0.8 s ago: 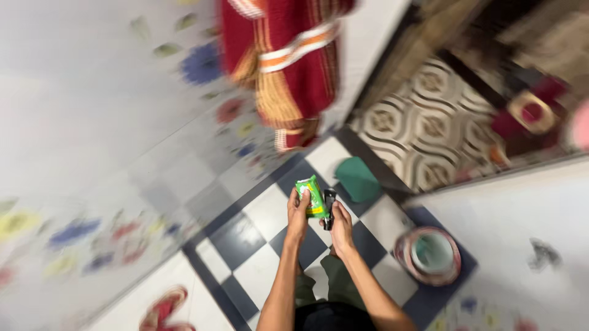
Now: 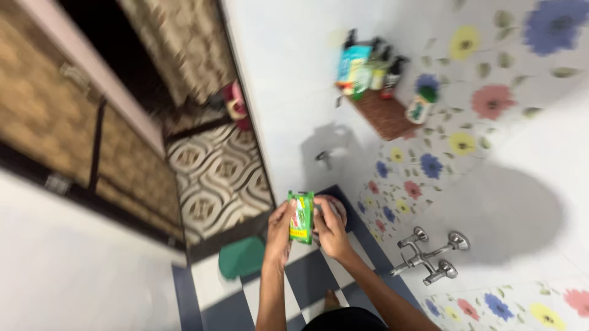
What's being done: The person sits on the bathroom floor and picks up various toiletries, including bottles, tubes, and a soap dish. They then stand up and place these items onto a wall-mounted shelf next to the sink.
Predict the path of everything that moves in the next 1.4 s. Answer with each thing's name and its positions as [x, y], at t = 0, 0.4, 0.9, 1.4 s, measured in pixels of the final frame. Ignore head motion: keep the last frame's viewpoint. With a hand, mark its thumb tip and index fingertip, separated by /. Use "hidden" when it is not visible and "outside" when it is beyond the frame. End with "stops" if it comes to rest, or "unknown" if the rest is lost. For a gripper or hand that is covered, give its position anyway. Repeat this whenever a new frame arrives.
green soap packet: [301, 217] [341, 158] [357, 99] outside
left hand: [290, 201]/[301, 202] [330, 144]/[341, 149] [347, 86]/[358, 93] outside
right hand: [314, 209]/[310, 202] [347, 188]/[354, 163] [358, 121]/[352, 108] outside

